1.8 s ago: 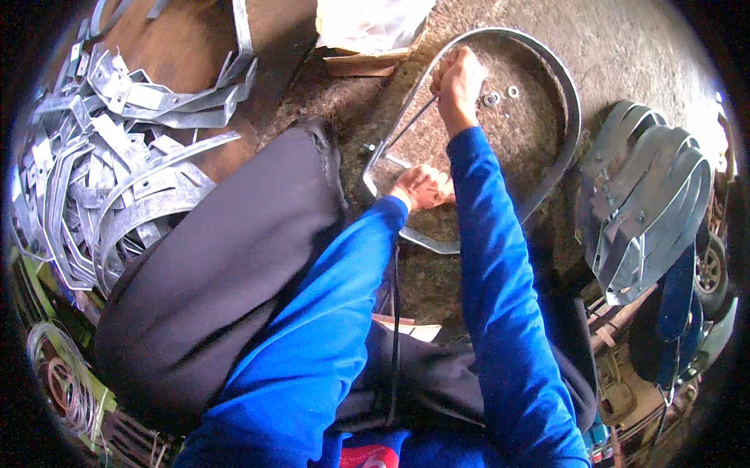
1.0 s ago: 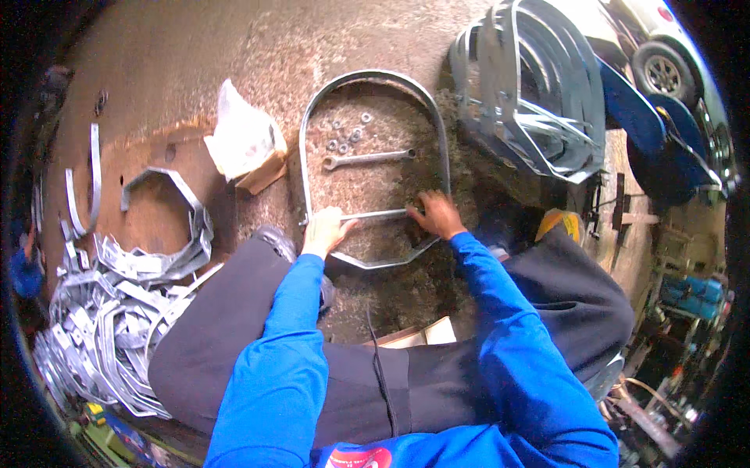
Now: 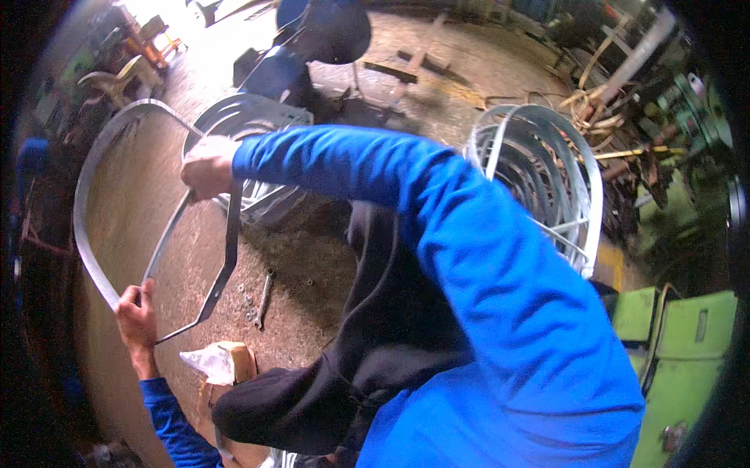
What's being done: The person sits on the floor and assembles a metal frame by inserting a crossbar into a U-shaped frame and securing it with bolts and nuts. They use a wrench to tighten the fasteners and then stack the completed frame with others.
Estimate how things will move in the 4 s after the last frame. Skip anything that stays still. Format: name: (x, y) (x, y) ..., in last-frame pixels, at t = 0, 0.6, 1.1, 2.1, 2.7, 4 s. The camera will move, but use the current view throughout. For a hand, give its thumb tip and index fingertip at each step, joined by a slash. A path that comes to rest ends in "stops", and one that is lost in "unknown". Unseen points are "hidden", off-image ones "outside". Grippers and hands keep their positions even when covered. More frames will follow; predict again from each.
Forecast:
assembled metal frame with crossbar: (166, 236) (545, 161) (570, 225) (558, 221) (560, 226) (416, 298)
left hand: (145, 286)/(142, 305) (515, 180)/(491, 188) (564, 232)/(548, 234) (545, 238)/(538, 232) (553, 248)/(541, 232) (211, 448)/(208, 446)
right hand: (198, 201)/(204, 183) (586, 155)/(589, 150) (608, 221)/(604, 215) (583, 205)/(589, 206) (580, 204)/(584, 208) (385, 119)/(387, 115)

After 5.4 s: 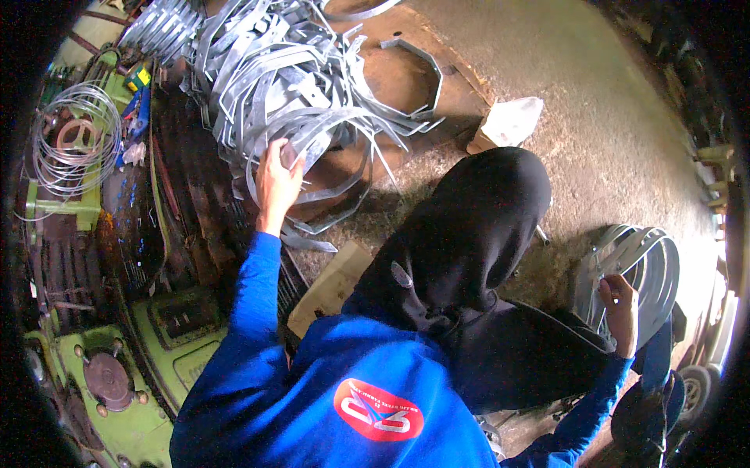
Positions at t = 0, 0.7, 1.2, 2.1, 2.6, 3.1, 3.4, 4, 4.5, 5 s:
U-shaped metal band: (293, 126) (630, 24) (611, 226) (562, 198) (562, 185) stops
angular bent metal bracket: (431, 63) (431, 63) (431, 63) (431, 63) (431, 63) (438, 68) (434, 75) (430, 16) (565, 206) (484, 248)
right hand: (604, 284)/(606, 284) (618, 307)/(621, 306) (605, 362)/(604, 363) (596, 371)/(597, 370) (604, 343)/(604, 342) (603, 341)/(601, 344) (595, 356)/(594, 359) (595, 354)/(598, 353) (631, 266)/(614, 259) (555, 270)/(553, 267)

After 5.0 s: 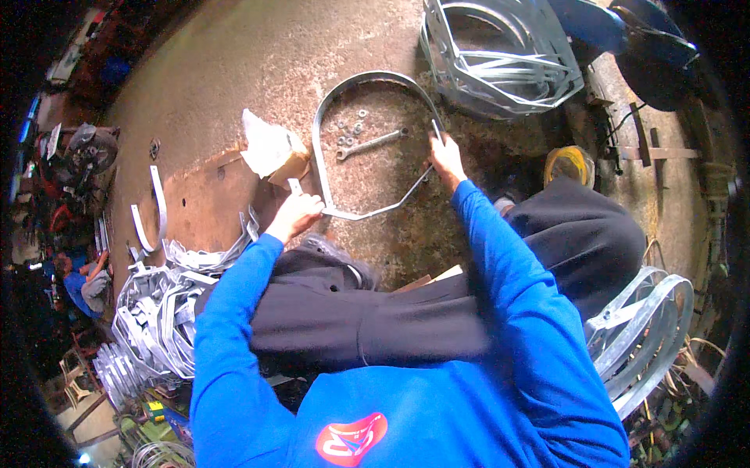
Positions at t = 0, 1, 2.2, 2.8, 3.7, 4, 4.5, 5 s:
angular bent metal bracket: (377, 212) (397, 226) (405, 229) (403, 230) (404, 229) (404, 231) (408, 228) (433, 219)
left hand: (321, 211)/(318, 208) (343, 211)/(330, 208) (343, 208)/(331, 202) (343, 203)/(339, 209) (344, 209)/(339, 205) (343, 207)/(342, 208) (349, 207)/(345, 207) (354, 199)/(354, 202)
right hand: (436, 133)/(435, 132) (453, 173)/(470, 157) (460, 174)/(468, 158) (457, 169)/(466, 155) (458, 165)/(466, 156) (466, 180)/(467, 160) (465, 177)/(469, 161) (472, 164)/(481, 158)

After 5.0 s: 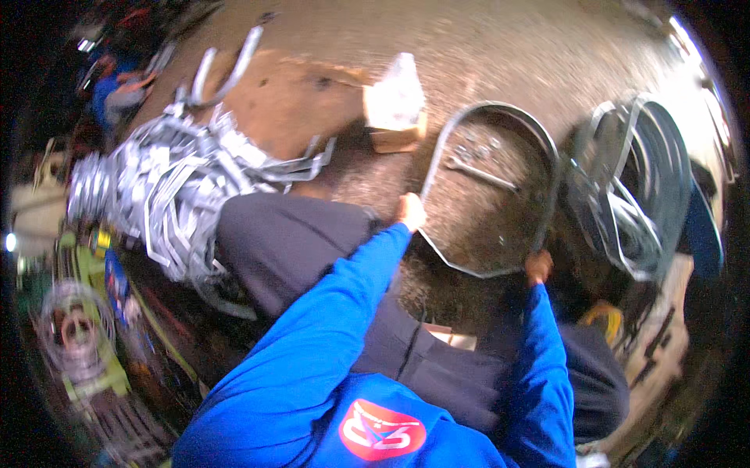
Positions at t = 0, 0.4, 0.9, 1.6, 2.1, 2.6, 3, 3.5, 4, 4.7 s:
U-shaped metal band: (502, 106) (488, 108) (503, 111) (521, 118) (529, 123) (485, 110) (480, 109) (491, 107) (511, 115) (527, 120)
angular bent metal bracket: (471, 273) (480, 275) (483, 277) (427, 249) (436, 252) (467, 271) (460, 265) (457, 268) (448, 266) (457, 263)
left hand: (423, 207)/(421, 209) (421, 199)/(424, 208) (432, 204)/(430, 205) (410, 204)/(404, 200) (405, 197)/(398, 196) (416, 203)/(414, 204) (429, 199)/(429, 201) (424, 206)/(422, 208) (415, 207)/(411, 206) (412, 209)/(404, 203)
right hand: (532, 253)/(542, 253) (536, 250)/(545, 253) (542, 252)/(549, 253) (515, 198)/(516, 200) (489, 68)/(497, 65) (494, 213)/(502, 206) (470, 274)/(470, 265) (462, 273)/(466, 270) (455, 271)/(460, 268) (425, 223)/(426, 223)

